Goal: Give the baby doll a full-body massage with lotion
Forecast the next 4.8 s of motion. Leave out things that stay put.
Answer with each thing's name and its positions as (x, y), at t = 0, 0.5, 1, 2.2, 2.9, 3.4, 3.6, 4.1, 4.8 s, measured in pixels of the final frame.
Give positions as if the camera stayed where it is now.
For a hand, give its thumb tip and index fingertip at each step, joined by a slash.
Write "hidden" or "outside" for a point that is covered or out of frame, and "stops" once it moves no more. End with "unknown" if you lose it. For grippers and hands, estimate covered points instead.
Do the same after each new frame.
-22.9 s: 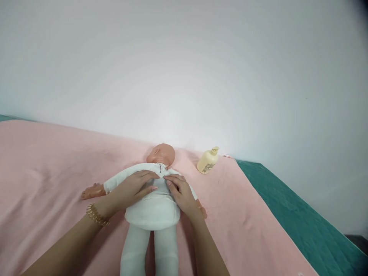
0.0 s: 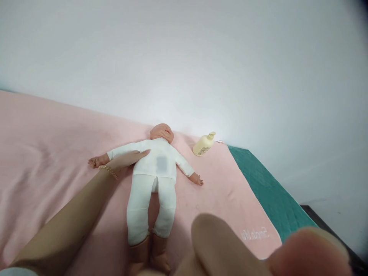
left hand: (150, 149)/(147, 154) (154, 166)/(153, 169) (152, 154)/(153, 153) (161, 122)/(158, 126) (162, 127)/(157, 127) (159, 125)/(158, 126) (158, 126)/(158, 126) (162, 127)/(157, 127) (161, 127)/(159, 126)

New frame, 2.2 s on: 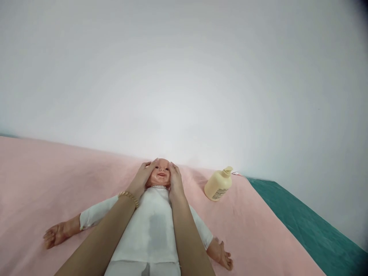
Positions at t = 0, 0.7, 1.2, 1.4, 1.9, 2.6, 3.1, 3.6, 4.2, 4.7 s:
left hand: (159, 159)/(156, 164) (161, 165)/(155, 164) (156, 163)/(156, 164) (155, 164)/(156, 164) (160, 165)/(155, 164) (159, 165)/(156, 164) (157, 164)/(157, 163) (162, 166)/(153, 165) (158, 163)/(157, 164) (159, 162)/(156, 164)

